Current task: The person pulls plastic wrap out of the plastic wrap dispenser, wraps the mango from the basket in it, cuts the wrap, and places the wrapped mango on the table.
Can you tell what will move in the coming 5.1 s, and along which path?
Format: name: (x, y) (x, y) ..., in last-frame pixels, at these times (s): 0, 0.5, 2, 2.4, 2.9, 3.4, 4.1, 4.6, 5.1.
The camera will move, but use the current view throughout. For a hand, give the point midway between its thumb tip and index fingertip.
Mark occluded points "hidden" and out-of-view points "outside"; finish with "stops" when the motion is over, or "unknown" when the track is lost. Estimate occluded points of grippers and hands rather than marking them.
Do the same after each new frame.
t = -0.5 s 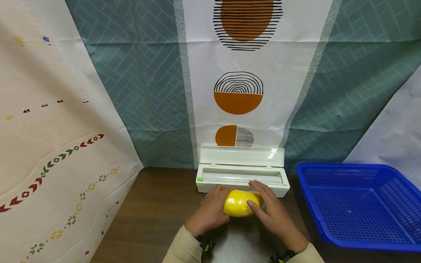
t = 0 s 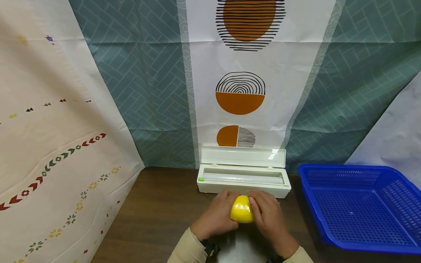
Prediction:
yellow mango in plastic wrap: (243, 208) (246, 208) (251, 207) stops
left hand: (237, 211) (239, 210) (243, 207) (244, 208) (240, 205) (247, 198) (243, 194) (235, 190) (235, 188)
right hand: (247, 198) (257, 194) (266, 189) (270, 190) stops

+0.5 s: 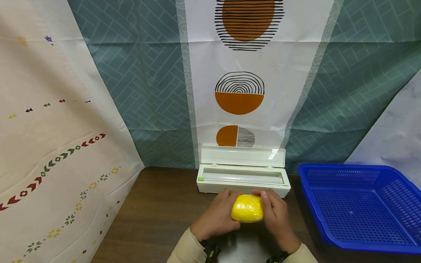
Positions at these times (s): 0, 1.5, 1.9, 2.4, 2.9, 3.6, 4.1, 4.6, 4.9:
left hand: (239, 210) (243, 206) (244, 208) (240, 205) (246, 198) (242, 193) (234, 190) stops
right hand: (257, 194) (266, 189) (270, 190) stops

